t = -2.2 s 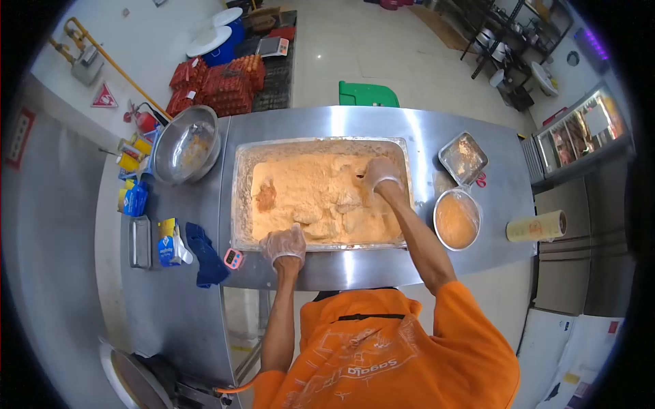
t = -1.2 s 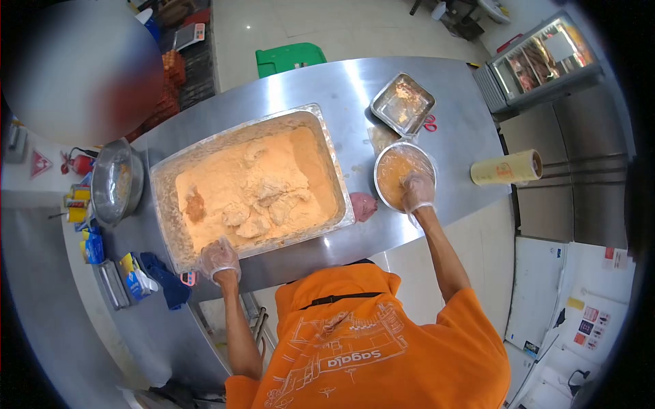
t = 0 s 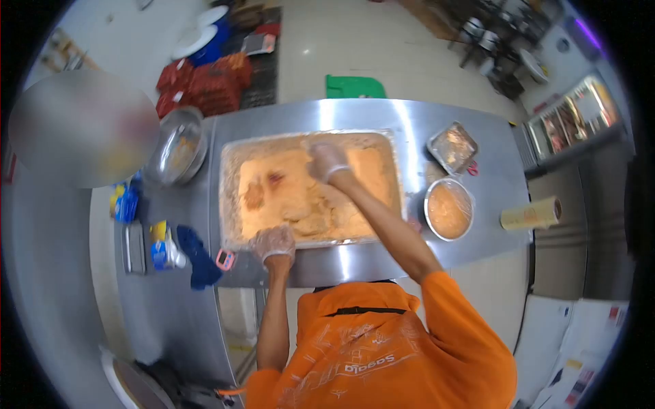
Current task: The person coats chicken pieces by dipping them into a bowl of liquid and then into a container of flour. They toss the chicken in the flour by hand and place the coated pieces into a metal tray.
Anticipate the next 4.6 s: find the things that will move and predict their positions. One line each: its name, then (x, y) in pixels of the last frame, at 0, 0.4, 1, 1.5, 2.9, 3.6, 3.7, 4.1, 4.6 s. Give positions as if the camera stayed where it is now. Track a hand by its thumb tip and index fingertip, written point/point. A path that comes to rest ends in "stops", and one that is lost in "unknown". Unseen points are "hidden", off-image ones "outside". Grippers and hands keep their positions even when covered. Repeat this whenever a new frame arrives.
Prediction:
small floured chicken piece: hidden (324, 170) (427, 188) (442, 217) (279, 182) stops
plump chicken piece: hidden hidden hidden hidden hidden (356, 185) (355, 186) (378, 175) (451, 207)
right hand: (312, 158)/(312, 154) (330, 159)/(331, 162) (448, 180)/(448, 179) (456, 216)/(458, 217) (334, 177)/(327, 173) (356, 184)/(357, 173) (359, 185)/(360, 174) (389, 183)/(393, 168) (452, 211)/(457, 207)

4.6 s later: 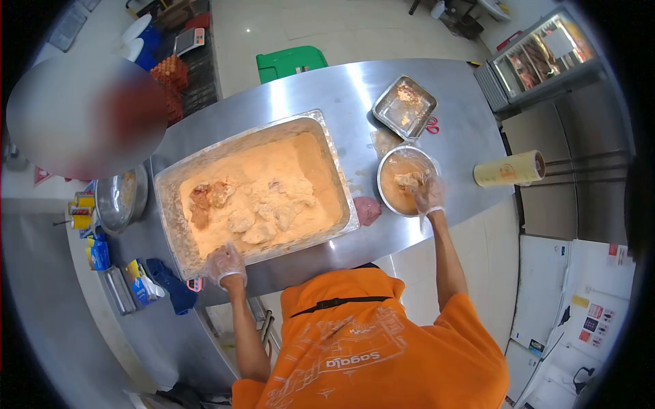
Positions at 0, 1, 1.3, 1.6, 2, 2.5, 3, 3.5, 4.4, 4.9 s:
plump chicken piece: (408, 181) (235, 194) (220, 221) stops
slim floured chicken piece: hidden hidden (281, 194) (288, 192) (321, 169) (412, 180) (406, 182) (303, 171) (210, 206) (210, 206)
right hand: (410, 186)/(416, 180) (248, 194)/(242, 180) (274, 190)/(276, 186) (291, 196)/(290, 188) (324, 175)/(327, 163) (415, 183)/(424, 177) (403, 183)/(413, 180) (294, 182)/(298, 174) (287, 201)/(287, 188) (288, 173)/(289, 160)

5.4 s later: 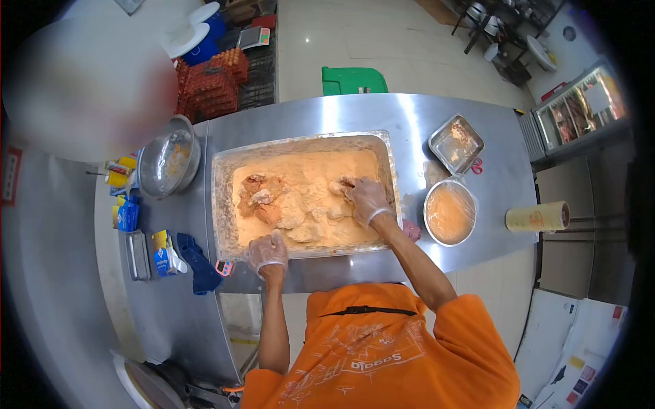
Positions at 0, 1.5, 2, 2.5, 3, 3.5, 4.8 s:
tan chicken piece: (348, 190) (447, 215) (447, 218) (444, 203) (247, 187) stops
pink-red chicken piece: hidden (348, 179) (348, 179) (348, 179) (348, 179) (342, 184) (451, 218)
right hand: (355, 196)/(355, 192) (451, 217)/(456, 210) (444, 218)/(449, 215) (445, 212)/(451, 198) (294, 183)/(293, 163) (341, 183)/(350, 179) (451, 218)/(454, 218)

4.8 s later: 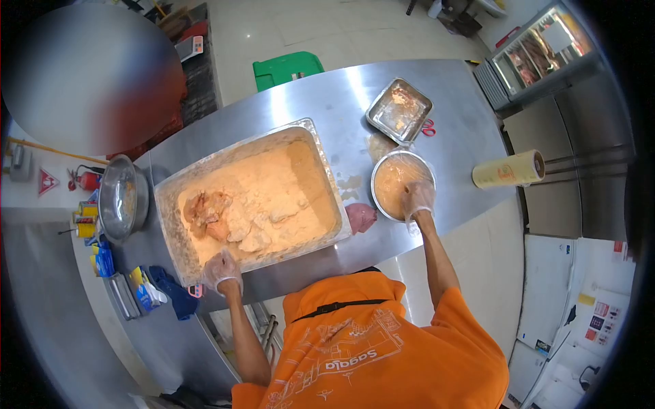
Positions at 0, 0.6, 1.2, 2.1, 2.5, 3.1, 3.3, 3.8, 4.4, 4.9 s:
pink-red chicken piece: (407, 191) (287, 194) (207, 245) stops
oblong chicken piece: hidden (232, 241) (277, 215) (326, 168) (406, 182) (408, 187) (417, 181) (238, 187) stops
red-streaked chicken piece: hidden hidden hidden hidden hidden hidden hidden hidden (268, 219) (311, 189)
left hand: (226, 249)/(225, 260) (218, 253)/(222, 263) (214, 256)/(216, 260) (217, 253)/(217, 257) (214, 251)/(221, 259) (215, 251)/(219, 258) (219, 251)/(219, 252) (219, 249)/(210, 246) (218, 250)/(211, 248) (220, 249)/(216, 251)
right hand: (406, 192)/(409, 191) (278, 208)/(264, 207) (285, 217)/(283, 208) (332, 168)/(332, 155) (408, 182)/(409, 171) (405, 188)/(405, 177) (419, 186)/(423, 174) (257, 191)/(249, 169) (261, 225)/(261, 215) (295, 200)/(301, 189)

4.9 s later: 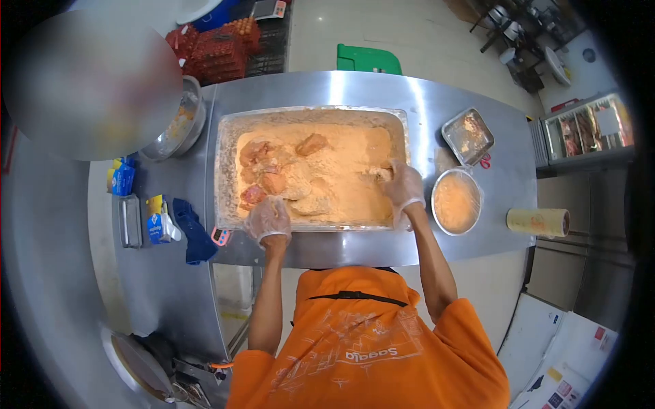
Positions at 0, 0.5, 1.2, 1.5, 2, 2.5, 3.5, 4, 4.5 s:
red-streaked chicken piece: (381, 175) (458, 202) (458, 200) (398, 157) (343, 146) stops
long chicken piece: (310, 206) (310, 206) (310, 206) (310, 206) (312, 205) (368, 191) (453, 212) (449, 187) (345, 176)
left hand: (279, 200)/(271, 201) (279, 198)/(273, 201) (278, 200)/(271, 201) (272, 198)/(259, 189) (271, 200)/(258, 192) (278, 201)/(262, 192) (281, 195)/(267, 196) (275, 199)/(265, 199) (273, 204)/(267, 203)
right hand: (380, 177)/(387, 169) (466, 205)/(471, 203) (468, 204)/(467, 192) (414, 164)/(417, 148) (322, 208)/(322, 205) (377, 191)/(377, 173) (456, 217)/(454, 209) (452, 193)/(452, 175) (301, 192)/(298, 188)

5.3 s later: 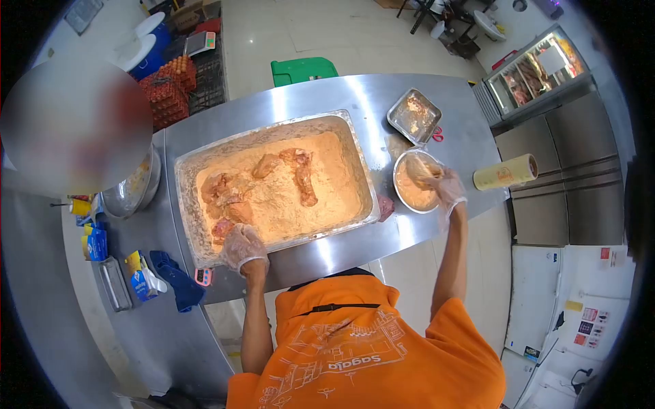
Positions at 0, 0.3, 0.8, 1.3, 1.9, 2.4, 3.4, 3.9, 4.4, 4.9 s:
broad rounded chicken piece: (422, 174) (421, 182) (432, 178) (276, 188) (274, 186) (255, 182) hidden hidden hidden hidden
flour-coated chicken piece: hidden hidden hidden hidden hidden (296, 176) (305, 174) (425, 175) (425, 189) (424, 173)
left hand: (246, 229)/(239, 229) (247, 228)/(241, 229) (245, 230)/(238, 234) (228, 232)/(218, 230) (256, 183)/(262, 183) (241, 216)/(232, 204) (221, 230)/(210, 227) (222, 231)/(209, 233) (225, 229)/(213, 228) (231, 234)/(218, 235)
right hand: (422, 177)/(423, 171) (422, 185)/(425, 180) (432, 187)/(433, 181) (330, 201)/(331, 191) (302, 180)/(305, 183) (293, 182)/(297, 166) (307, 176)/(313, 171) (431, 170)/(435, 165) (421, 193)/(422, 187) (426, 176)/(427, 169)

